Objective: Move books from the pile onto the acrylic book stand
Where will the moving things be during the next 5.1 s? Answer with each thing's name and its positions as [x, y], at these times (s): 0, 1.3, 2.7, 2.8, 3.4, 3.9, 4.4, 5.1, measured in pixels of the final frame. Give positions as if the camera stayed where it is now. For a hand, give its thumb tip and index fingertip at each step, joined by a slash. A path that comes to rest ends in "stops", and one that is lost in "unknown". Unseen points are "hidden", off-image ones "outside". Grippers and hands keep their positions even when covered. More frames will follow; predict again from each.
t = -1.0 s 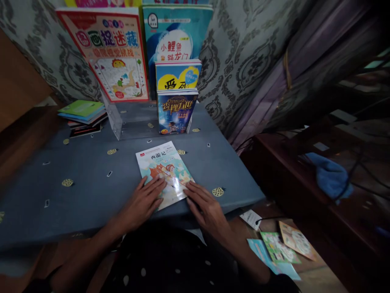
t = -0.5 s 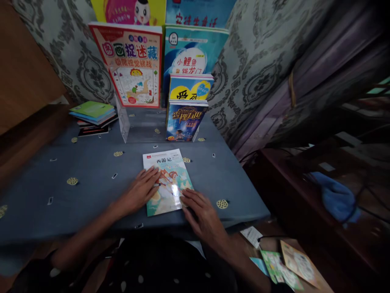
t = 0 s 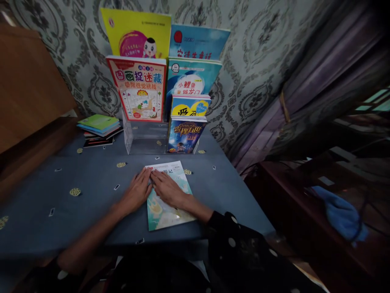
left hand: [150, 185]/[152, 170] [152, 180]/[151, 167] [149, 175]/[150, 164] [149, 175]/[150, 164] [149, 176]/[150, 165] [150, 176]/[152, 167] [152, 177]/[154, 167] [170, 175]/[174, 166]
right hand: [153, 187]/[148, 175] [168, 176]/[171, 165] [167, 176]/[170, 165] [167, 178]/[170, 165] [172, 215]/[173, 190] stops

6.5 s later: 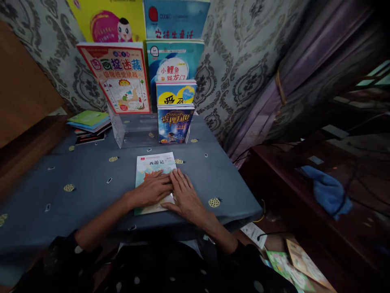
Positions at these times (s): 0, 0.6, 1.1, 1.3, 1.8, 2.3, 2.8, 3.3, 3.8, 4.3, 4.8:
left hand: [171, 192]/[178, 190] [167, 203]/[179, 198] [167, 202]/[176, 196] [163, 198]/[171, 188] [143, 176]/[143, 161] [141, 174]/[141, 162] [141, 175]/[142, 161] [141, 174]/[142, 162] [141, 175]/[142, 164] [141, 174]/[143, 162] [144, 184]/[144, 169]
right hand: [162, 202]/[168, 172] [166, 206]/[168, 180] [171, 220]/[173, 193] [173, 219]/[173, 194] [157, 217]/[154, 192] [145, 177]/[146, 162] [158, 167]/[163, 155] [162, 178]/[166, 165] [165, 192]/[168, 174] stops

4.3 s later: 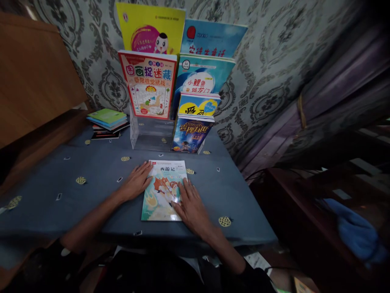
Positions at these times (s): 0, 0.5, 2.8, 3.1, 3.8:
left hand: [151, 177]/[154, 166] [153, 189]/[154, 174] unknown
right hand: [172, 202]/[177, 183] [171, 201]/[177, 183] [179, 184]/[188, 170] [178, 183]/[184, 167] [159, 179]/[157, 167]

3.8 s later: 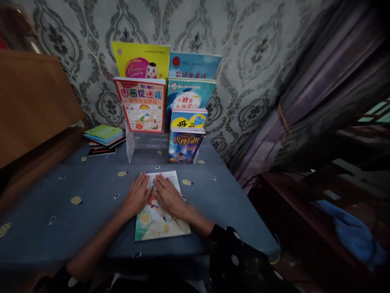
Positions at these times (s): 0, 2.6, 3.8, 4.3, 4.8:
white and teal Journey to the West picture book: [161, 203] [147, 184] [140, 94] [140, 96] [142, 98]
left hand: [150, 186]/[149, 176] [128, 177]/[132, 176] [125, 93]/[123, 83] [125, 96]/[124, 90] [126, 97]/[126, 90]
right hand: [156, 192]/[154, 179] [168, 187]/[164, 182] [163, 99]/[160, 92] stops

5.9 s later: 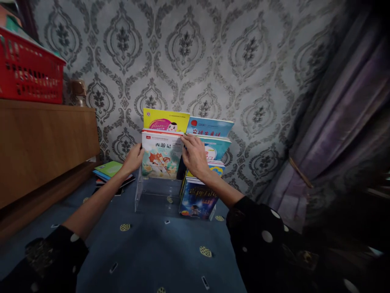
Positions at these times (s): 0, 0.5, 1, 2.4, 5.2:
thin lime green book: [110, 168] [110, 168] [110, 168] [110, 168] [105, 180]
left hand: [144, 149]/[147, 147] [144, 150]/[147, 150] [144, 150]/[147, 150] [145, 138]/[149, 137] [103, 195]/[109, 186]
right hand: [184, 149]/[175, 137] [184, 153]/[177, 139] [170, 167]/[177, 157] [170, 171]/[175, 161] unknown

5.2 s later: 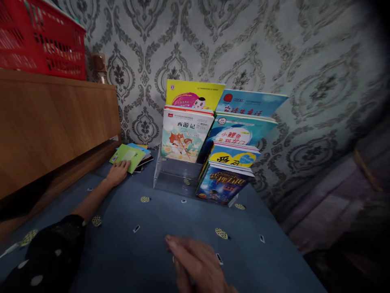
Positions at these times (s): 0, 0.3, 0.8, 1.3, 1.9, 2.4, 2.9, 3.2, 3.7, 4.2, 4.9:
thin lime green book: [127, 157] [127, 157] [119, 179] [126, 209] [151, 218] [170, 223] [171, 224] [174, 225] [183, 231] stops
left hand: [126, 170]/[132, 163] [125, 170]/[130, 163] [117, 194]/[123, 189] [126, 233]/[133, 218] [139, 218]/[136, 203] [158, 224]/[156, 209] [163, 217]/[160, 203] [166, 219]/[162, 204] [183, 227]/[179, 211] [197, 234]/[198, 220] [192, 228]/[197, 220]

